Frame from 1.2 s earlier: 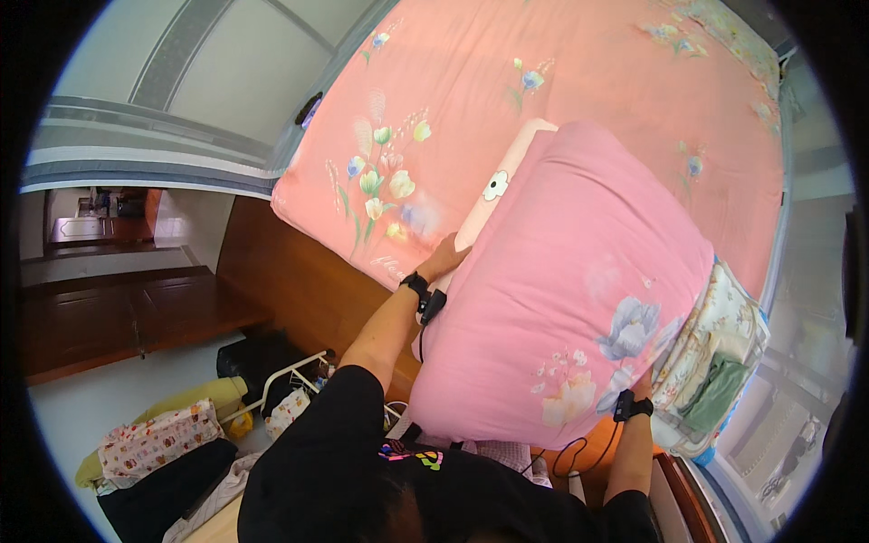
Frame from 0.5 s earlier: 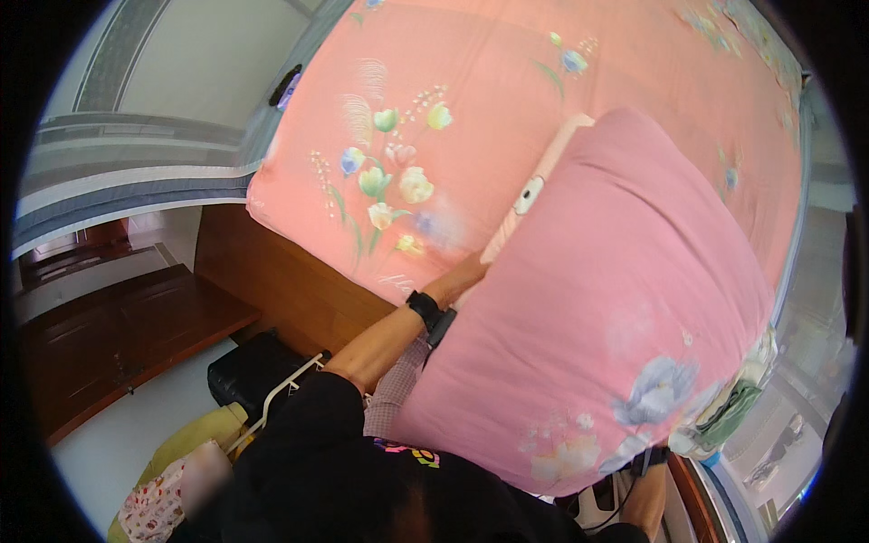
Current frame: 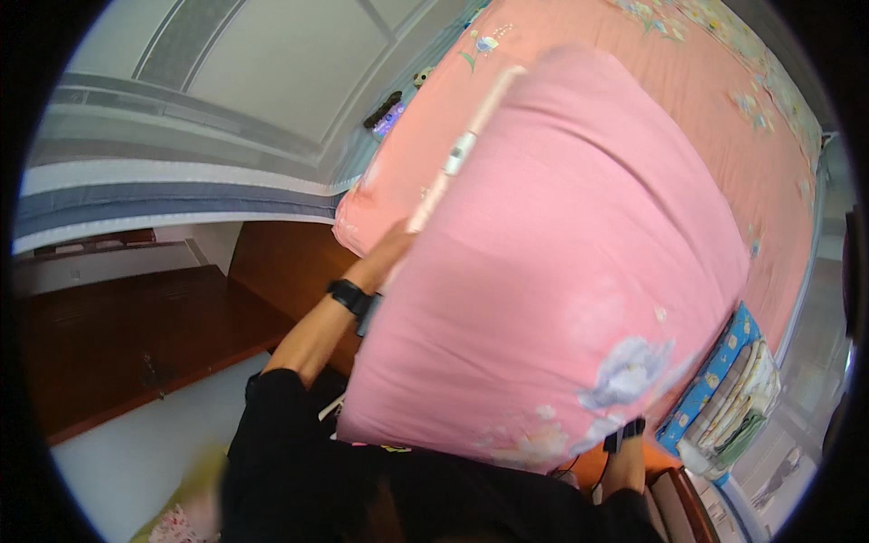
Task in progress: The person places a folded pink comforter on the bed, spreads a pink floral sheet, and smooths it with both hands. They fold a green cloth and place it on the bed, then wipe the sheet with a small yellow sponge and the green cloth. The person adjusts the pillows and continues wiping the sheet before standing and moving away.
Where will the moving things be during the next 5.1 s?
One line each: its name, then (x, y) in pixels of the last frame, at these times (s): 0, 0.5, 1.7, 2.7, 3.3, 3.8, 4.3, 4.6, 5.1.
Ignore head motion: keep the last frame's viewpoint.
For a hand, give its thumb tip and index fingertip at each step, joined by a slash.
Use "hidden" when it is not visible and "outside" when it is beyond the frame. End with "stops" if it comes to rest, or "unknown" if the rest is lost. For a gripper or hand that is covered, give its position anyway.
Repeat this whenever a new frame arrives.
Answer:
pink floral comforter and pillow stack: (543, 271) (427, 194) (442, 191) stops
left hand: (430, 239)/(439, 224) (294, 179)/(294, 159) (348, 382)/(359, 374) (571, 160)/(576, 157) (564, 260)/(556, 245) (647, 319)/(649, 309) (655, 320)/(664, 308) (650, 385)/(650, 385) (728, 290)/(730, 289)
right hand: (627, 373)/(617, 371) (515, 230)/(503, 228) (452, 385)/(450, 384) (659, 364)/(666, 362) (654, 361)/(660, 358) (678, 347)/(685, 338) (689, 339)/(697, 326) (682, 339)/(690, 328) unknown

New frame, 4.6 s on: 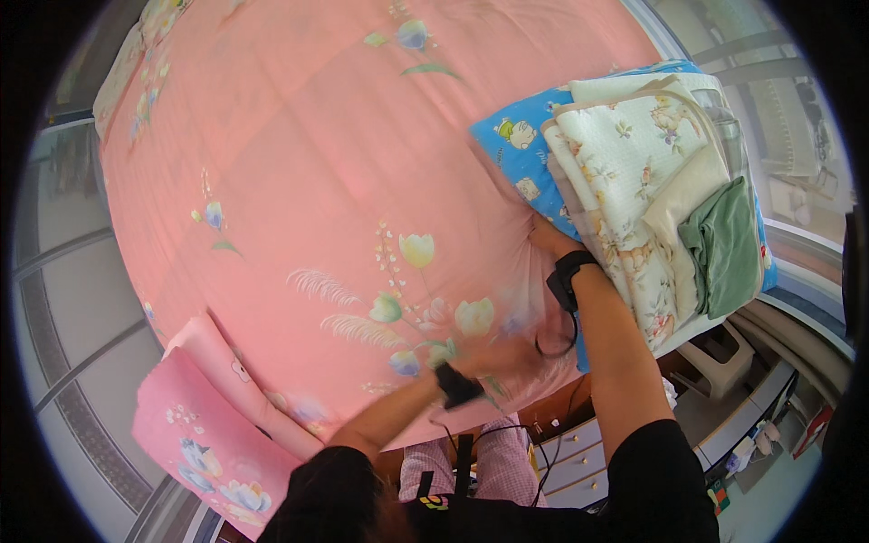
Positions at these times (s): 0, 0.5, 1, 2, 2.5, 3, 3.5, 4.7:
stack of folded linens with blue pillow: (645, 204) (645, 204) (645, 204) (645, 204) (645, 204) (645, 204) (645, 204) (617, 223)
left hand: (517, 356)/(518, 352) (472, 151)/(476, 142) (435, 67)/(442, 72) (365, 336)/(346, 314) (455, 435)/(452, 429) (427, 407)/(406, 386) (422, 396)/(415, 393) (533, 273)/(539, 265)

